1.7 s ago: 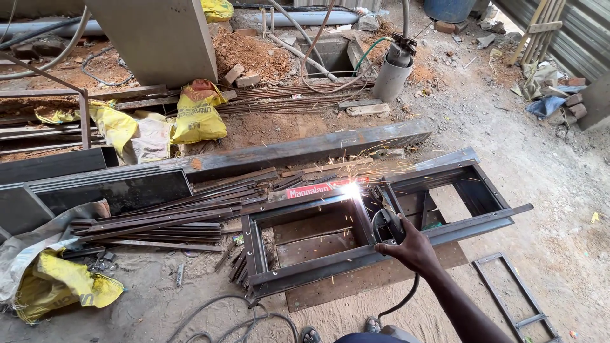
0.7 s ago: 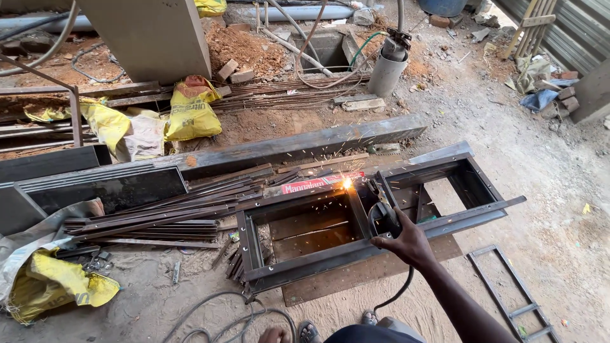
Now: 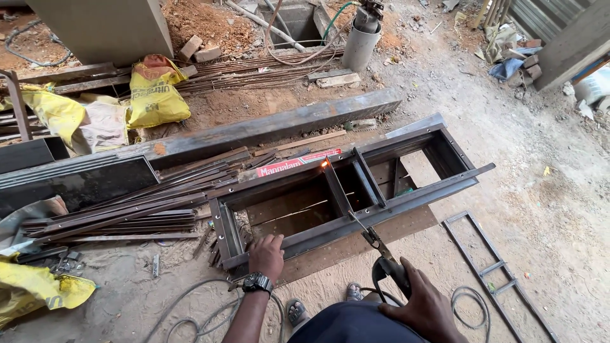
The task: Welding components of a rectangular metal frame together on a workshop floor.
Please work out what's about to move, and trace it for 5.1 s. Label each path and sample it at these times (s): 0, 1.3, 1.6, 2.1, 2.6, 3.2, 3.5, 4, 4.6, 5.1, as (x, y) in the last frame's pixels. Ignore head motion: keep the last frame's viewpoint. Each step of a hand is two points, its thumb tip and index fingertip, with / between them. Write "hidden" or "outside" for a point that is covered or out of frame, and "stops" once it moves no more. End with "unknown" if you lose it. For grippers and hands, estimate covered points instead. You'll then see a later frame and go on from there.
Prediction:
welding electrode holder with cable: (392, 266) (385, 260) (385, 262) (385, 261) (385, 259) (384, 258) (383, 258) (414, 222) (444, 212) (441, 224)
left hand: (282, 251)/(282, 235) (280, 252)/(280, 237) (280, 252)/(279, 237) (280, 252)/(279, 237) (280, 251)/(279, 236) (280, 252)/(278, 237) (279, 252)/(278, 237) (280, 254)/(273, 237) (276, 255)/(266, 240) (274, 256)/(264, 243)
right hand: (382, 310)/(406, 255) (377, 304)/(400, 254) (376, 304)/(399, 255) (376, 301)/(398, 253) (376, 300)/(398, 253) (376, 300)/(397, 253) (376, 300)/(396, 251) (402, 262)/(426, 214) (444, 245)/(449, 206) (450, 261)/(446, 216)

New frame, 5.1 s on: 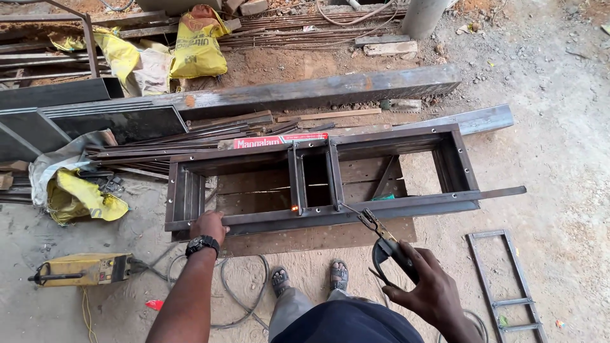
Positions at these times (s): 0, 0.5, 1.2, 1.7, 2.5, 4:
welding electrode holder with cable: (393, 248) (390, 251) (388, 248) (386, 244) (386, 242) (363, 168)
right hand: (383, 291)/(404, 240) (381, 294)/(400, 242) (380, 291)/(399, 241) (378, 289)/(397, 240) (376, 287)/(396, 237) (356, 208)/(379, 167)

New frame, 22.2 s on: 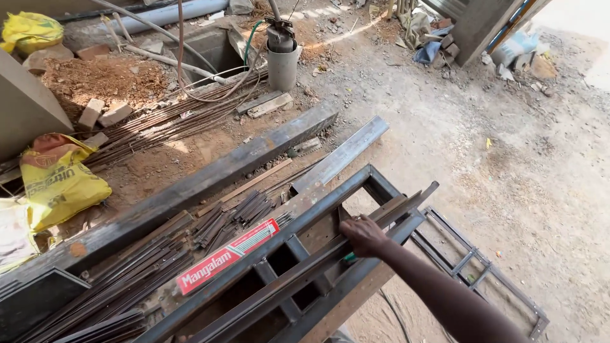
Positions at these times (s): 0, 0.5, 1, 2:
bunch of long angle-iron bars: (305, 272) (311, 266) (304, 280) (326, 250)
right hand: (363, 242)/(349, 236) (351, 243)/(341, 234) (349, 258)/(347, 240) (343, 220)/(350, 205)

